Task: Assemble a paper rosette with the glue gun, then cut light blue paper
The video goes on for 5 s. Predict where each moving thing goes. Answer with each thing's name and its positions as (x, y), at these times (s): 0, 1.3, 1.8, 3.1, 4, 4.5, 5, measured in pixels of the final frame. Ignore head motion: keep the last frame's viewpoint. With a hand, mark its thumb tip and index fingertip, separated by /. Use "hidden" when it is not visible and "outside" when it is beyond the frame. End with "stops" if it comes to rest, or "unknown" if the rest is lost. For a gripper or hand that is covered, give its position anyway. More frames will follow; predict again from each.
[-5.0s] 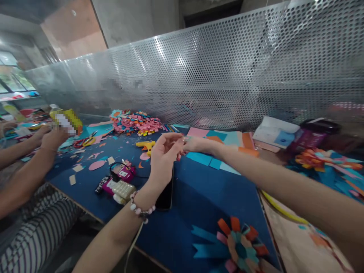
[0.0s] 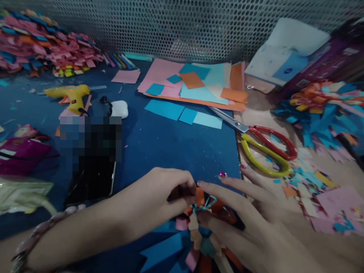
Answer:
multicolored paper rosette with blue tails: (205, 232) outside hidden hidden outside hidden hidden
small light blue paper loop: (195, 206) (196, 211) (197, 213) (195, 213) (193, 217) (199, 224) (197, 220)
left hand: (190, 199)/(193, 203) (203, 216)/(198, 223) (200, 213)/(194, 219) (202, 209)/(198, 211) (194, 225)/(192, 228) (204, 221)/(199, 220) (203, 188)/(209, 195)
right hand: (213, 212)/(201, 212) (229, 220)/(209, 215) (235, 215)/(209, 213) (236, 227)/(209, 207) (246, 218)/(205, 214) (254, 227)/(212, 223) (219, 198)/(205, 191)

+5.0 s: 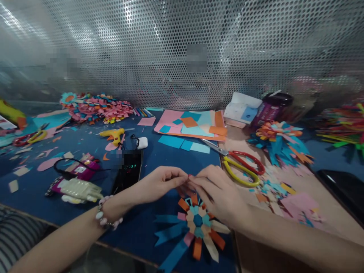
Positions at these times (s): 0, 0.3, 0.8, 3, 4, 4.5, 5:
multicolored paper rosette with blue tails: (198, 221) (198, 221) (198, 221) (189, 209) (187, 204) (188, 203) (190, 209)
small light blue paper loop: (189, 202) (189, 202) (189, 202) (178, 193) (181, 191) (179, 191) (176, 201)
left hand: (190, 179)/(195, 186) (191, 187)/(194, 181) (190, 200)/(199, 189) (182, 185)/(173, 186) (183, 188)/(182, 189) (183, 183)/(179, 184) (185, 184)/(176, 185)
right hand: (196, 182)/(192, 184) (208, 160)/(209, 163) (245, 208)/(223, 199) (229, 187)/(219, 181) (198, 195)/(193, 187) (203, 186)/(196, 180) (196, 201)/(197, 175)

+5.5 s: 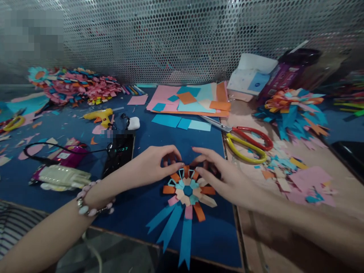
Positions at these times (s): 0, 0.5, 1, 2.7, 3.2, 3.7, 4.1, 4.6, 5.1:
multicolored paper rosette with blue tails: (188, 190) (188, 191) (188, 191) (189, 187) (188, 187) (188, 186) (188, 186) (177, 198) (173, 202)
left hand: (184, 164)/(181, 161) (186, 170)/(183, 171) (185, 169)/(182, 170) (183, 165)/(186, 166) (183, 163)/(185, 164) (184, 177)/(182, 167) (187, 178)/(185, 165) (187, 160)/(187, 156) (178, 144)/(180, 147)
right hand: (201, 170)/(193, 151) (200, 209)/(193, 201) (200, 208)/(192, 203) unknown

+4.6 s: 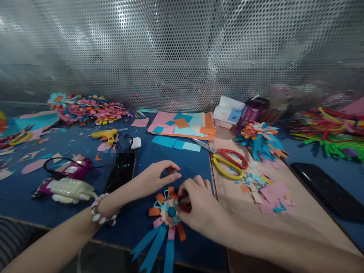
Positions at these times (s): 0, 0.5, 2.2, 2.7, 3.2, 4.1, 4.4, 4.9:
multicolored paper rosette with blue tails: (171, 212) (167, 215) (266, 127) (258, 130) stops
left hand: (181, 174)/(181, 171) (174, 161)/(176, 164) (175, 165)/(178, 169) (175, 171)/(178, 166) (162, 165)/(159, 157) (167, 165)/(158, 153) (169, 167)/(160, 154) (174, 171)/(160, 151)
right hand: (180, 208)/(181, 199) (182, 203)/(177, 202) (277, 107)/(270, 115) unknown

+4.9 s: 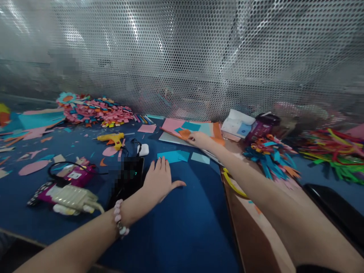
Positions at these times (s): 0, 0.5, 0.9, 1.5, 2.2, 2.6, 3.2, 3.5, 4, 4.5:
large light blue paper sheet: (199, 130) (197, 133) (209, 116) (214, 167) (214, 188) (211, 188) (213, 179) (214, 177) (217, 179) (217, 180)
left hand: (184, 184)/(169, 161) (184, 182)/(169, 161) (197, 177)/(183, 154) (221, 163)/(210, 149) (214, 178)/(213, 150) (208, 179)/(208, 165) (205, 173)/(203, 162) (204, 171)/(206, 161) (207, 173)/(209, 164) (207, 175)/(210, 164)
right hand: (188, 142)/(189, 138) (193, 129)/(195, 127) (215, 100)/(216, 104) (226, 160)/(220, 155) (231, 195)/(221, 181) (228, 188)/(220, 174) (235, 173)/(231, 166) (239, 173)/(235, 166) stops

